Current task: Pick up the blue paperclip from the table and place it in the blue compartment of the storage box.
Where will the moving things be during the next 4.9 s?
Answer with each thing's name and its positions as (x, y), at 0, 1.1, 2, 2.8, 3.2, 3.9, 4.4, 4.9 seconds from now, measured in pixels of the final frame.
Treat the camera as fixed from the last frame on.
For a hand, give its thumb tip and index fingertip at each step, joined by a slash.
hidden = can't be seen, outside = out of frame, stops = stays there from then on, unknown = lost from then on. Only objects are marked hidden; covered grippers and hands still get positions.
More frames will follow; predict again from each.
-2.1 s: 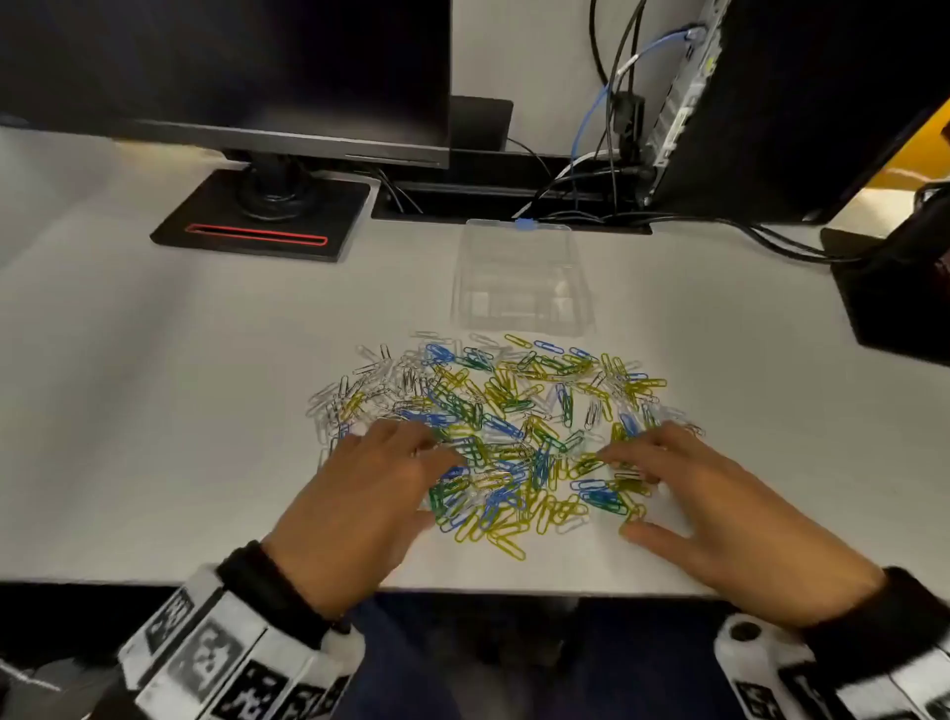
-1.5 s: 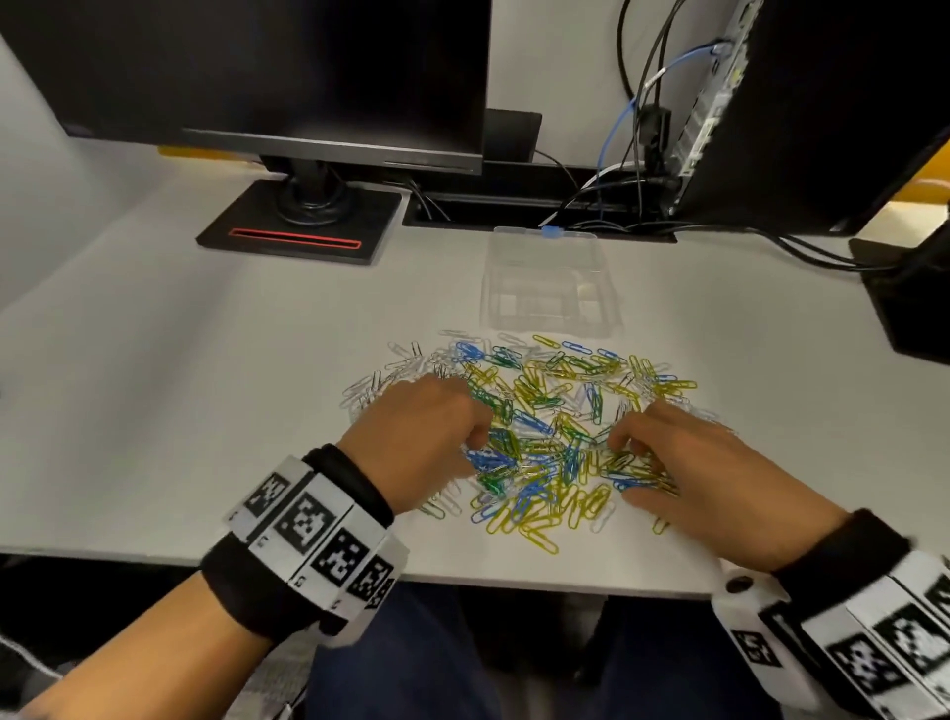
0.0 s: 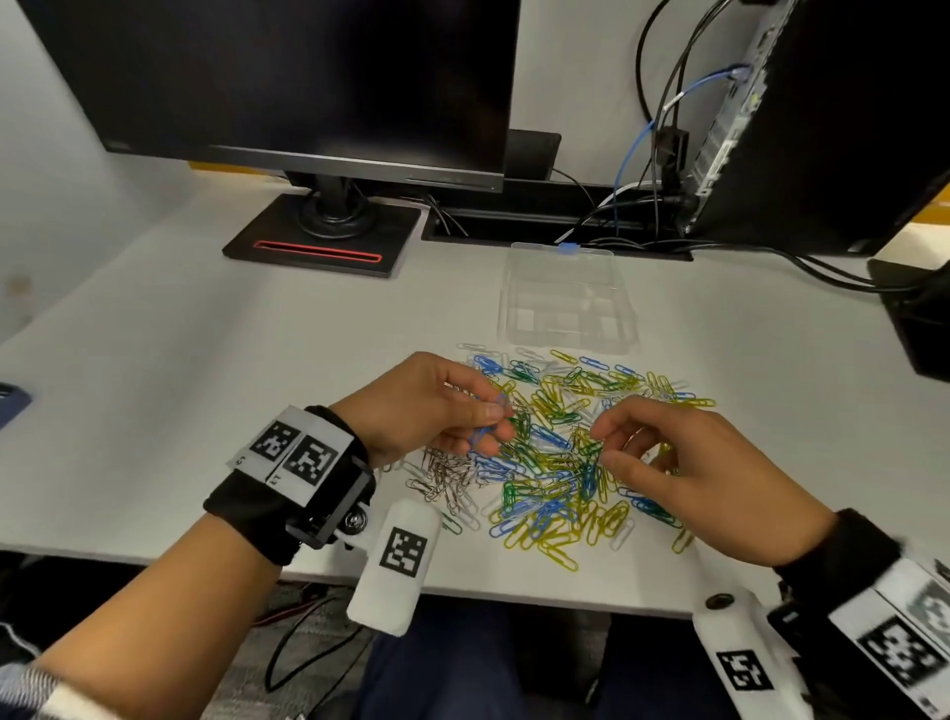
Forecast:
bunch of blue paperclips: (482, 435) hidden (495, 420) hidden hidden hidden hidden (534, 424)
left hand: (502, 413)/(506, 414) (465, 370)/(444, 400) (491, 441)/(488, 446) (511, 367)/(499, 380) (540, 362)/(516, 392) (516, 378)/(517, 414) (559, 506)/(539, 486) (552, 453)/(541, 459)
right hand: (601, 457)/(594, 449) (509, 454)/(512, 455) (584, 417)/(588, 439) (568, 484)/(554, 486) (533, 508)/(528, 510) (567, 485)/(560, 474) (568, 490)/(567, 490) (590, 481)/(591, 493)

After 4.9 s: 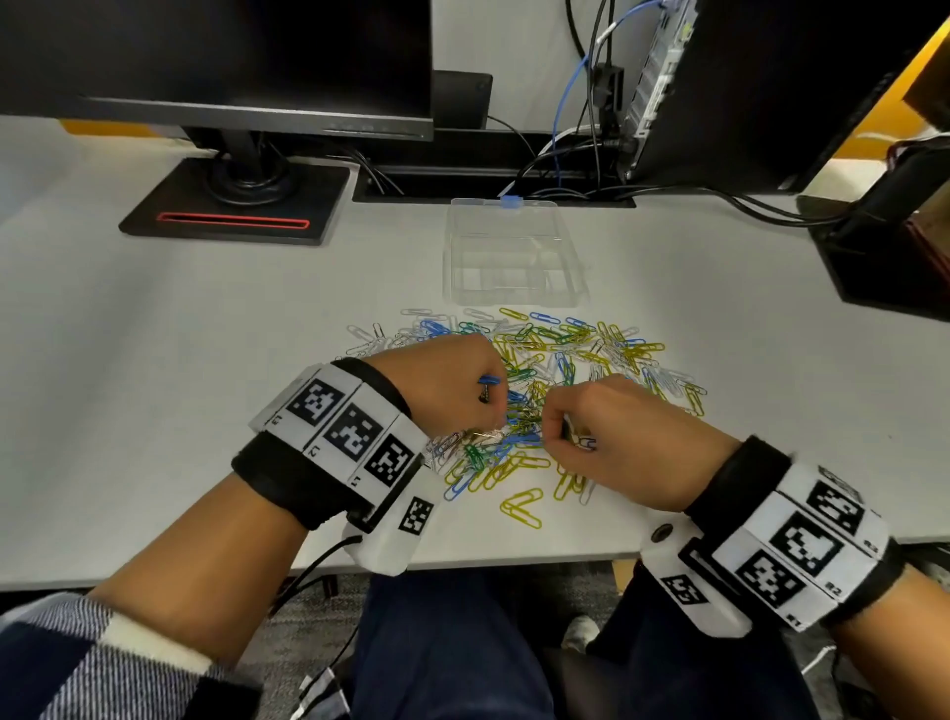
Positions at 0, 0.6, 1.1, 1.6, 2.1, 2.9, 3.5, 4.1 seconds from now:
bunch of blue paperclips: (487, 384) (469, 341) (455, 342) (442, 343) (430, 344) (441, 332) (441, 332) (448, 330)
bunch of blue paperclips: (585, 441) (622, 350) (616, 339) hidden hidden hidden hidden hidden
left hand: (508, 412)/(497, 419) (499, 300)/(483, 340) (421, 383)/(423, 380) (434, 371)/(433, 370) (442, 375)/(441, 370) (451, 361)/(450, 365) (457, 356)/(434, 365) (470, 331)/(456, 351)
right hand: (548, 436)/(550, 447) (614, 348)/(628, 365) (623, 348)/(649, 373) (598, 351)/(555, 356) (579, 370)/(559, 364) (505, 385)/(513, 385) (522, 372)/(532, 379) (540, 341)/(559, 363)

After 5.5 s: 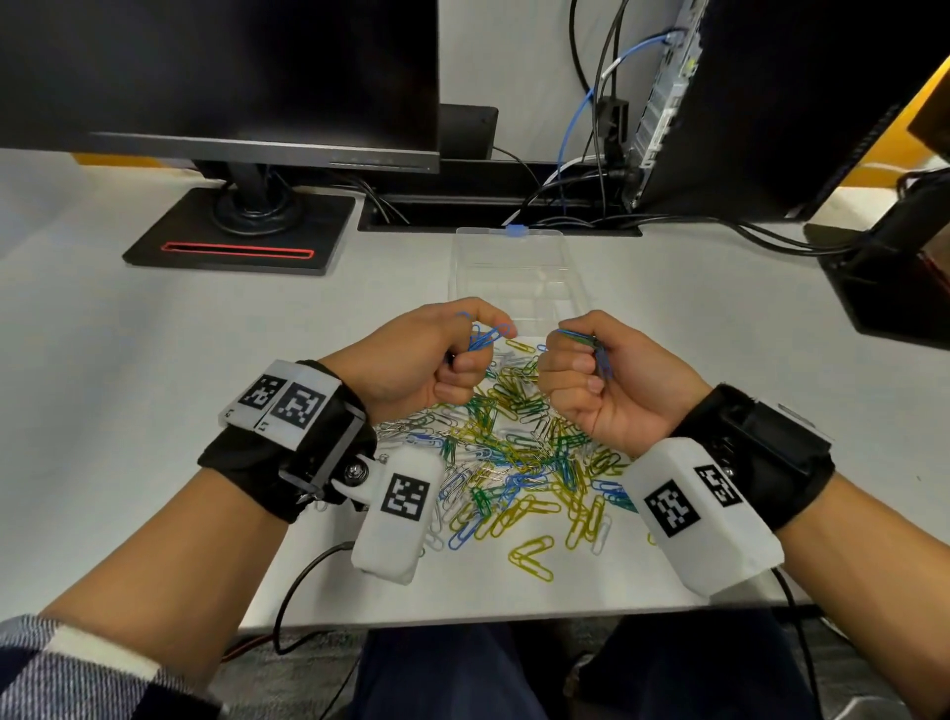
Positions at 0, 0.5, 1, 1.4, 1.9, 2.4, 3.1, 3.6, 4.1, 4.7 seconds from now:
bunch of blue paperclips: (478, 341) (455, 360) (482, 325) (439, 328) hidden hidden (429, 315) (463, 316) (461, 292) (464, 318)
bunch of blue paperclips: (598, 356) (551, 347) (527, 339) (591, 344) (597, 326) (603, 310) (573, 320) (572, 317) (593, 316) hidden
green paperclip: (577, 337) (557, 351) hidden hidden hidden hidden hidden hidden hidden hidden
left hand: (453, 356)/(500, 337) (478, 353)/(454, 331) (535, 354)/(507, 376) (472, 344)/(438, 374) (430, 314)/(453, 329) (447, 373)/(444, 358) (457, 334)/(439, 345) (463, 320)/(442, 322) (467, 279)/(464, 286) (481, 303)/(488, 307)
right hand: (556, 328)/(589, 350) (544, 327)/(548, 352) (527, 317)/(547, 348) (571, 318)/(584, 336) (596, 330)/(591, 324) (565, 339)/(564, 342) (554, 346)/(563, 348) (571, 324)/(598, 320) (581, 291)/(591, 322) (603, 316)/(585, 328)

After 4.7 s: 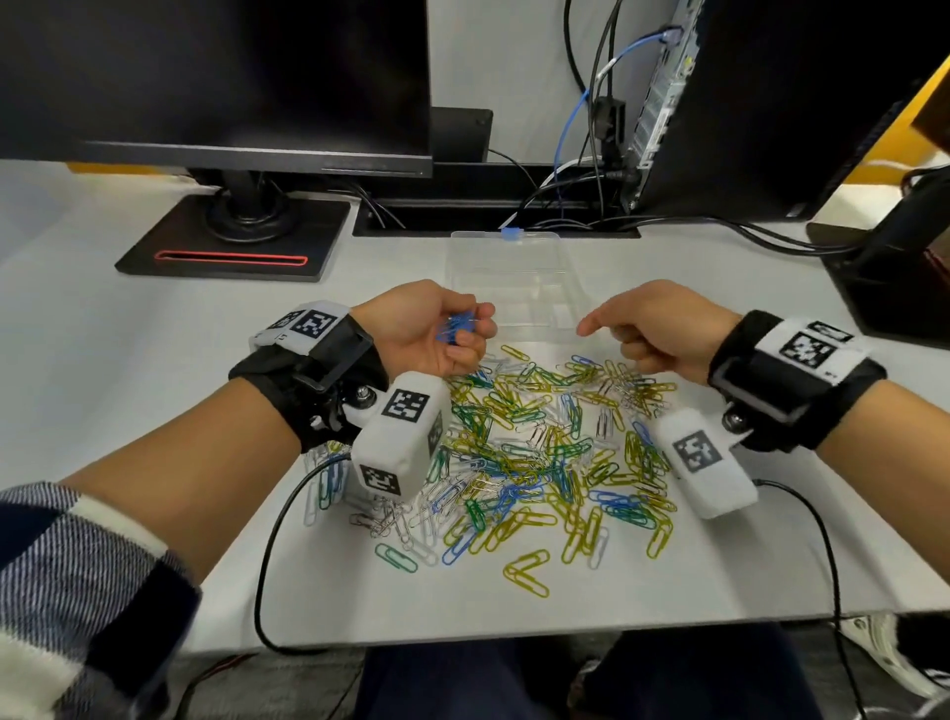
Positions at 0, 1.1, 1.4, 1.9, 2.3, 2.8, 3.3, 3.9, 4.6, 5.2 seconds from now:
bunch of blue paperclips: (457, 325) (450, 314) (462, 330) (456, 332) (469, 324) (489, 311) (524, 338) (562, 368) (572, 390) (552, 359)
bunch of blue paperclips: hidden (668, 316) (674, 317) (671, 324) (702, 342) (693, 341) (676, 345) (674, 359) (679, 356) hidden
left hand: (475, 310)/(482, 314) (475, 354)/(472, 352) (475, 362)/(473, 361) (469, 356)/(460, 359) (458, 316)/(446, 336) (503, 297)/(497, 312) (478, 287)/(500, 303) (575, 398)/(582, 397) (581, 395)/(578, 399) (566, 385)/(565, 381)
right hand: (600, 321)/(582, 334) (656, 314)/(661, 319) (640, 318)/(660, 325) (648, 304)/(661, 319) (676, 313)/(689, 318) (653, 360)/(654, 366) (641, 370)/(648, 374) (654, 369)/(661, 372) (645, 379)/(670, 382) (691, 329)/(714, 361)

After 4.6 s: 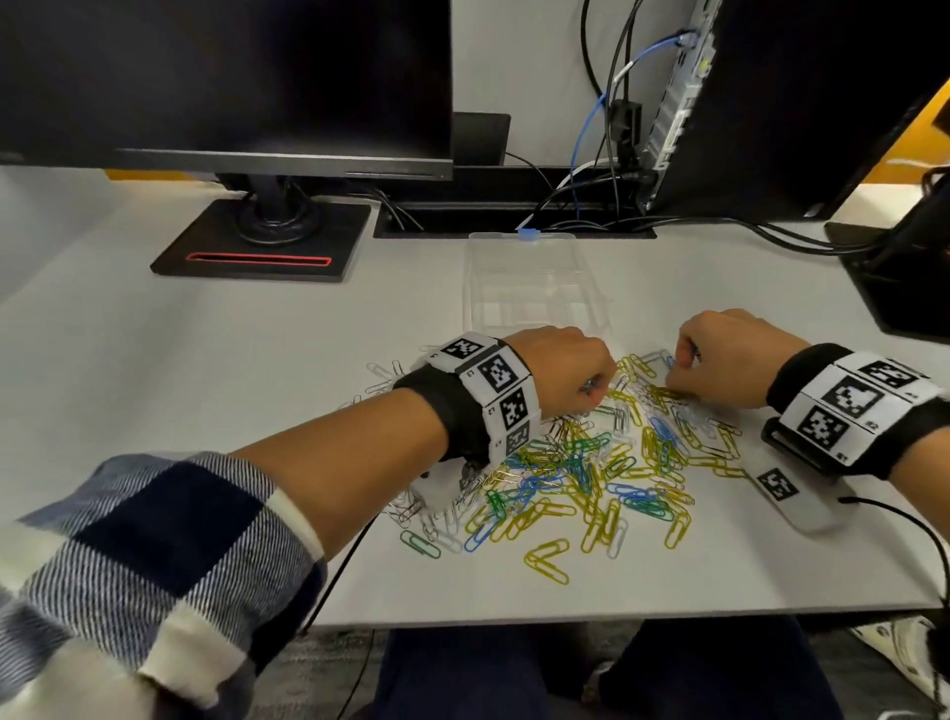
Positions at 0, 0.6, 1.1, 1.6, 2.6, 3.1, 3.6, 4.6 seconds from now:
bunch of blue paperclips: (589, 386) (570, 355) (573, 369) (565, 371) (561, 361) (551, 351) (559, 339) (562, 366)
bunch of blue paperclips: (696, 353) hidden hidden (690, 353) (655, 347) (614, 363) (622, 355) (700, 394)
left hand: (599, 391)/(595, 395) (583, 381)/(582, 377) (581, 402)/(579, 397) (573, 386)/(559, 386) (581, 380)/(556, 393) (579, 368)/(557, 381) (607, 358)/(589, 370) (610, 375)/(551, 402)
right hand: (662, 376)/(687, 379) (708, 326)/(731, 358) (710, 331)/(711, 362) (692, 343)/(697, 371) (634, 355)/(644, 390) (601, 373)/(612, 388) (613, 358)/(629, 385) (653, 418)/(674, 424)

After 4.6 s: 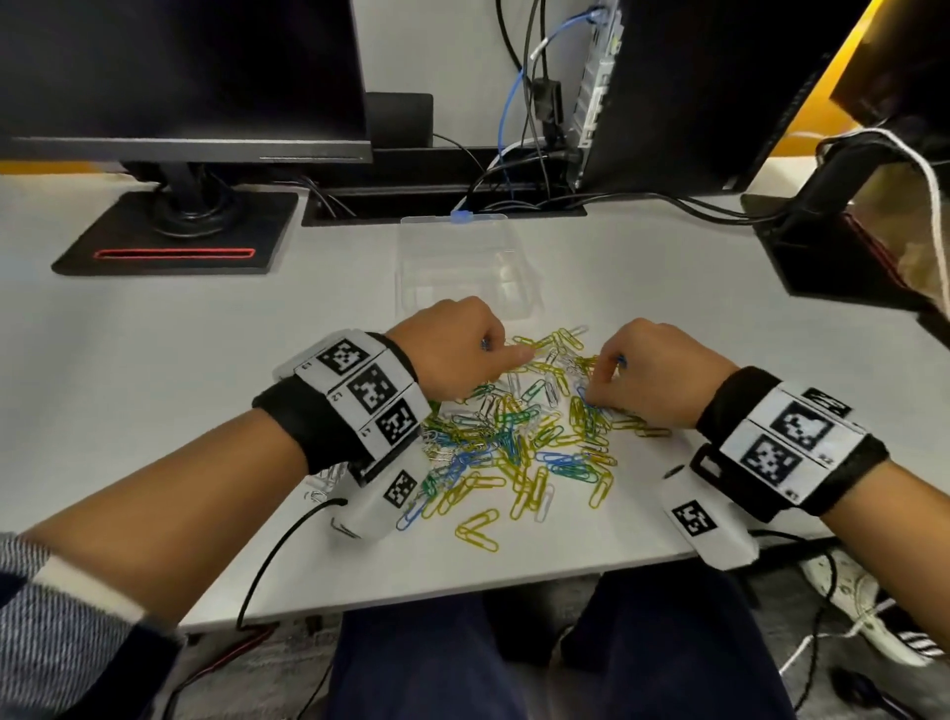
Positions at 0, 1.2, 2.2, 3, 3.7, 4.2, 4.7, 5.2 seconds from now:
bunch of blue paperclips: (487, 343) (494, 341) (434, 396) (432, 395) (429, 395) (434, 362) (468, 367) (503, 372)
bunch of blue paperclips: (620, 361) (612, 371) (667, 380) (643, 401) (655, 394) (649, 393) (579, 364) (595, 356)
left hand: (533, 348)/(479, 379) (529, 357)/(512, 359) (477, 423)/(440, 426) (463, 436)/(456, 440) (458, 417)/(453, 423) (476, 378)/(467, 387) (513, 362)/(509, 379) (510, 349)/(506, 371)
right hand: (580, 387)/(599, 392) (580, 397)/(598, 402) (631, 356)/(617, 362) (587, 411)/(579, 427) (601, 403)/(587, 426) (595, 399)/(585, 423) (518, 368)/(524, 397) (532, 352)/(536, 391)

